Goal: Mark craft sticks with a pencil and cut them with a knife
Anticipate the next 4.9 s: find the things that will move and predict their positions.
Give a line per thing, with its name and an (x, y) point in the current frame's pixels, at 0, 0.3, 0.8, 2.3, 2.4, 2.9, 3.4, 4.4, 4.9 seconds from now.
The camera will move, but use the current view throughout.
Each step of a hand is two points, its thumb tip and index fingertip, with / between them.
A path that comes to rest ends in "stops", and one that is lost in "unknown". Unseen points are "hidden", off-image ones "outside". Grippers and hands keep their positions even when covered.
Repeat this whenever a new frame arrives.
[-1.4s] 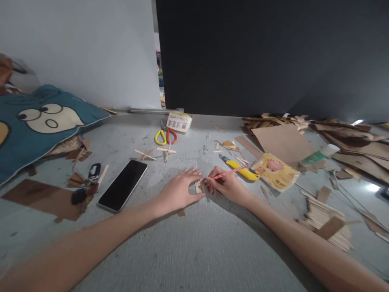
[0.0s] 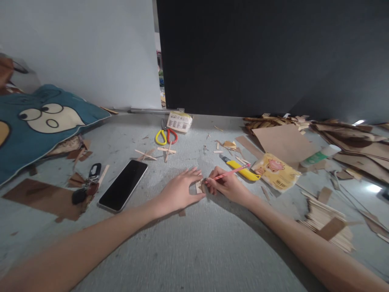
pink pencil: (226, 174) (226, 174) (226, 174) (230, 173) (232, 171) (233, 180) (229, 184) (237, 190) (236, 189)
wooden craft stick: (202, 187) (202, 187) (202, 187) (201, 183) (201, 179) (201, 180) (201, 180) (205, 174) (204, 171)
left hand: (205, 195)/(205, 177) (205, 195)/(205, 177) (204, 195)/(206, 178) (204, 194)/(204, 172) (202, 188)/(202, 168) (193, 181)/(198, 182) (193, 181)/(195, 181) (197, 192)/(203, 188) (197, 194)/(202, 180)
right hand: (207, 178)/(213, 183) (207, 179)/(212, 184) (207, 178)/(213, 183) (208, 176)/(214, 181) (210, 174)/(215, 179) (213, 172)/(211, 174) (214, 173)/(208, 172) (216, 176)/(210, 177) (210, 182)/(206, 182)

